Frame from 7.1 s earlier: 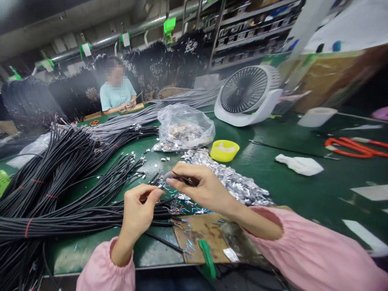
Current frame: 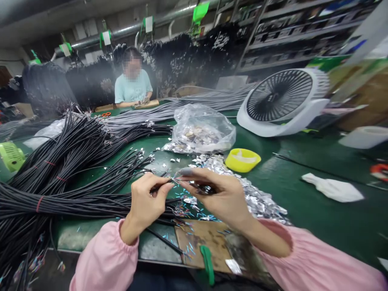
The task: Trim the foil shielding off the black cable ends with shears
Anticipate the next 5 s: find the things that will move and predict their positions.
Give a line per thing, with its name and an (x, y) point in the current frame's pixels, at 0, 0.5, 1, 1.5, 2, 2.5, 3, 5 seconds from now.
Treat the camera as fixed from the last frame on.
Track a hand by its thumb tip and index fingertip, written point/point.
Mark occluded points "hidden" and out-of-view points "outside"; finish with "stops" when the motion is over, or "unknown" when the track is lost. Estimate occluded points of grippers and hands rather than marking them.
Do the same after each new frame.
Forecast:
small dark thread shears: (203, 188) (205, 185) (200, 178) (202, 188) (201, 188) (202, 188) (207, 183) hidden
left hand: (170, 185)/(172, 187) (178, 191)/(175, 198) (167, 185)/(169, 189) (163, 185)/(169, 184) (160, 186)/(170, 185) (162, 182)/(170, 193) (172, 187)/(173, 193) (172, 195)/(166, 199)
right hand: (184, 185)/(180, 177) (180, 183)/(180, 178) (181, 173)/(178, 170) (179, 179)/(171, 185) (177, 180)/(170, 183) (177, 180)/(170, 184) (180, 178)/(191, 191) unknown

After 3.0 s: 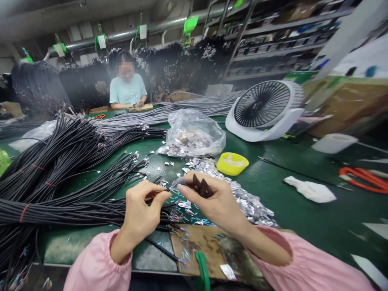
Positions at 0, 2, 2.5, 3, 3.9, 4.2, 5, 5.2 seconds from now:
small dark thread shears: (202, 188) hidden hidden (181, 177) (195, 180) (192, 178) (186, 174) (179, 181)
black cable with foil-wrapped end: (159, 192) (157, 196) (154, 192) (157, 183) (155, 184) (156, 188) (158, 189) (153, 190)
left hand: (168, 191)/(169, 197) (167, 199)/(161, 204) (156, 187)/(162, 200) (165, 188)/(164, 178) (160, 186)/(163, 185) (160, 187)/(163, 186) (164, 187)/(162, 193) (163, 186)/(165, 199)

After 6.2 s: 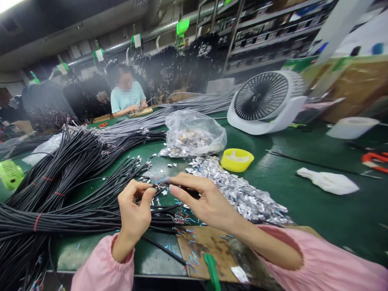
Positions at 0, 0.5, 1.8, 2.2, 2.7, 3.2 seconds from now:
small dark thread shears: (192, 192) (191, 192) (182, 181) (182, 179) (187, 179) (186, 181)
black cable with foil-wrapped end: (150, 188) (151, 189) (158, 193) (157, 194) (153, 193) (155, 199)
left hand: (152, 188)/(152, 192) (153, 188)/(154, 194) (164, 192)/(167, 195) (162, 191)/(165, 199) (159, 189)/(160, 210) (161, 194)/(165, 207)
right hand: (169, 185)/(162, 189) (168, 184)/(162, 192) (167, 188)/(171, 194) (166, 187)/(169, 190) (167, 180)/(174, 185) (163, 188)/(172, 188)

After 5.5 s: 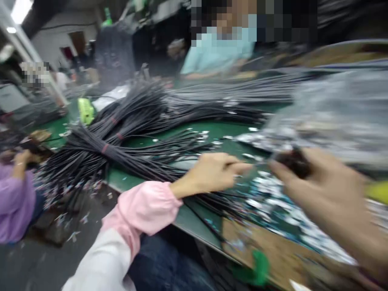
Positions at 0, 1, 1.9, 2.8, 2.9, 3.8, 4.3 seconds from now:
small dark thread shears: hidden outside (336, 180) (327, 181) (331, 181) (329, 181) (321, 181)
black cable with foil-wrapped end: (242, 168) (231, 161) (232, 164) stops
left hand: (248, 170)/(248, 182) (252, 162)/(245, 178) (253, 164)/(245, 179) (255, 162)/(240, 180) (255, 163)/(240, 179) (254, 164)/(242, 181) (260, 165)/(241, 183)

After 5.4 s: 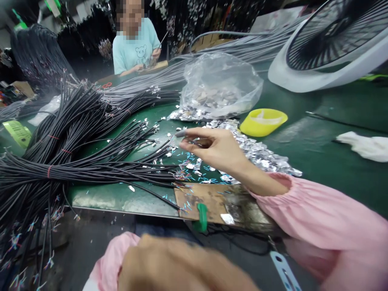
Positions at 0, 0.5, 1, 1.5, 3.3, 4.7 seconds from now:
small dark thread shears: (202, 142) (190, 147) (189, 148) (190, 149) (190, 149) (183, 139)
black cable with foil-wrapped end: (161, 151) (161, 151) (161, 151) (161, 151) (161, 151) (152, 145)
right hand: (179, 145)/(174, 139) (177, 150)/(170, 147) (177, 150)/(170, 149) (177, 152)/(169, 151) (187, 151)/(175, 149) (163, 138)/(163, 144)

